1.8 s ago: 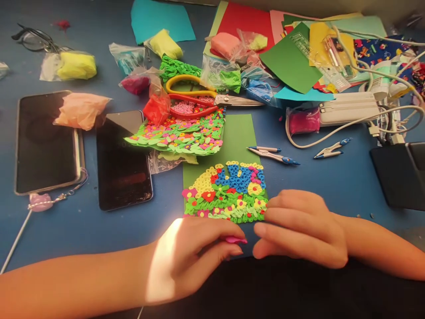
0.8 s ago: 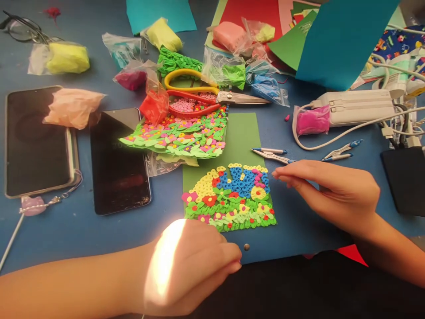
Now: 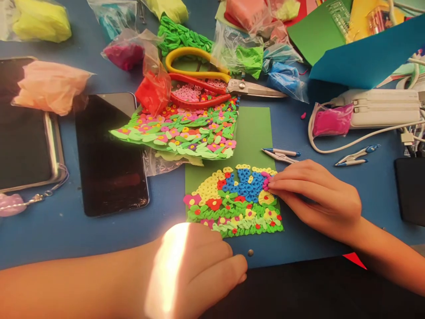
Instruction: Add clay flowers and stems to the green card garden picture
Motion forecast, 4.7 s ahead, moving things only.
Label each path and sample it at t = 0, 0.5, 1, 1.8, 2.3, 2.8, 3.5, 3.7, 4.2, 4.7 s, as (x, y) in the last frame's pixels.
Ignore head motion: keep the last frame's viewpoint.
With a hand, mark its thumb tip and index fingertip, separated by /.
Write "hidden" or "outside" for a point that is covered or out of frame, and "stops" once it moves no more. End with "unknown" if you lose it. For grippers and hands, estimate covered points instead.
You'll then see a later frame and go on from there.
small lump of pink clay: hidden hidden (248, 263) (241, 272) hidden hidden (249, 262) (250, 260) (249, 273) (245, 276)
left hand: (235, 274)/(246, 274) (236, 272)/(250, 271) (250, 267)/(253, 274) (241, 275)/(235, 286) (237, 264)/(237, 266) (237, 267)/(237, 264) (255, 273)/(254, 267) (255, 269)/(256, 267) (247, 275)/(250, 281) (237, 278)/(237, 283)
right hand: (277, 186)/(270, 192) (277, 201)/(272, 196) (265, 279)/(259, 271) (288, 192)/(281, 193) (278, 185)/(276, 189) (277, 191)/(274, 192) (273, 274)/(258, 259) (275, 281)/(253, 258) (294, 212)/(287, 215) (290, 193)/(285, 200)

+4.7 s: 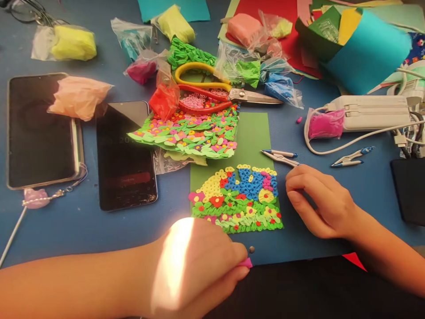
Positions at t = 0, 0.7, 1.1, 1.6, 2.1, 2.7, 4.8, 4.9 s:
silver and blue drawing compass: (282, 158) (282, 158) (282, 158) (282, 158) (282, 158) (282, 158) hidden (335, 166)
left hand: (238, 264)/(238, 271) (236, 261)/(243, 263) (237, 265)/(246, 262) (238, 265)/(247, 263) (236, 268)/(245, 263) (241, 274)/(243, 268) (235, 237)/(250, 238) (238, 236)/(253, 237)
right hand: (287, 189)/(283, 196) (280, 187)/(274, 185) (275, 187)/(276, 188) (278, 191)/(275, 191) (279, 191)/(278, 191) (288, 193)/(282, 195) unknown

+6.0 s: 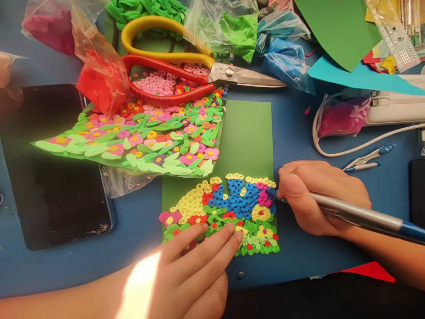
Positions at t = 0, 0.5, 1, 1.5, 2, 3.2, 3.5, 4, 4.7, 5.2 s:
silver and blue drawing compass: (352, 214) (351, 225) (352, 220) (350, 224) (333, 241) (339, 239) (346, 233) (354, 233) hidden (294, 162)
left hand: (217, 259)/(236, 275) (222, 262)/(239, 273) (225, 264)/(233, 278) (226, 263)/(226, 278) (227, 269)/(226, 281) (218, 277)/(222, 285) (218, 276)/(222, 284) (214, 279)/(227, 283) outside outside
right hand: (277, 179)/(291, 207) (285, 192)/(291, 218) (308, 187)/(308, 218) (304, 196)/(307, 225) (268, 208)/(280, 228) (269, 208)/(291, 233) (303, 207)/(308, 237) (309, 207)/(313, 235) unknown

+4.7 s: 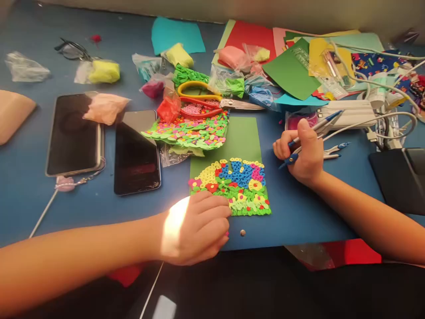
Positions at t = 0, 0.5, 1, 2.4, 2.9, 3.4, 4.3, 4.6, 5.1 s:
silver and blue drawing compass: (315, 135) (269, 146) (271, 156) stops
clear bag of dark magenta clay: (153, 88) (153, 88) (153, 88) (195, 97) (191, 99) (128, 85) stops
left hand: (224, 236)/(221, 234) (218, 234)/(238, 228) (231, 240)/(222, 244) (180, 78)/(151, 84) (180, 79)/(153, 92) (113, 86)/(104, 90) (6, 37)/outside unknown
right hand: (303, 118)/(290, 157) (261, 149)/(283, 156) (226, 251)/(210, 252) (222, 80)/(197, 58) (246, 59)/(232, 64) (318, 112)/(301, 124) (329, 186)/(313, 172) (329, 174)/(316, 174) (261, 60)/(259, 73)

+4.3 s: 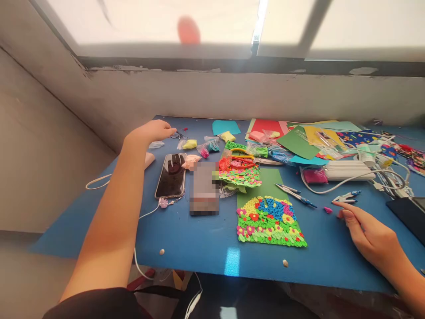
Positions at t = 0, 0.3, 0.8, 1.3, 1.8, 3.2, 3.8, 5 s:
clear bag of dark gray clay: hidden hidden hidden hidden (270, 145) (264, 156) (267, 161) (281, 155)
right hand: (342, 211)/(331, 206) (334, 199)/(331, 204) (279, 142)/(278, 146) (268, 142)/(267, 144) (267, 141)/(271, 143) (276, 165)/(290, 171) (269, 164)/(289, 175) (285, 164)/(286, 161)

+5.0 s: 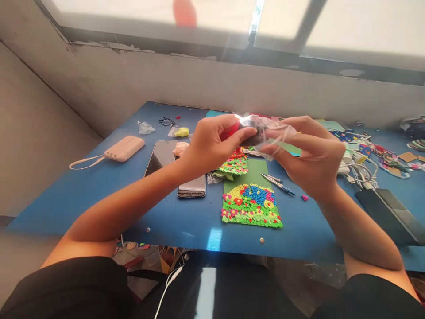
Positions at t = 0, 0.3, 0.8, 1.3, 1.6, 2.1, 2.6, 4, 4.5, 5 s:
clear bag of dark gray clay: (258, 136) (259, 136) (254, 139) (261, 133) (263, 135) (255, 129) (261, 138) (267, 135) (259, 140) (272, 133)
right hand: (262, 145)/(261, 140) (267, 142)/(263, 143) (258, 150)/(255, 138) (262, 139)/(262, 129) (268, 146)/(270, 143) (267, 142)/(266, 132) (264, 148)/(266, 151) (289, 140)/(272, 139) (265, 149)/(262, 149) (302, 137)/(297, 140)

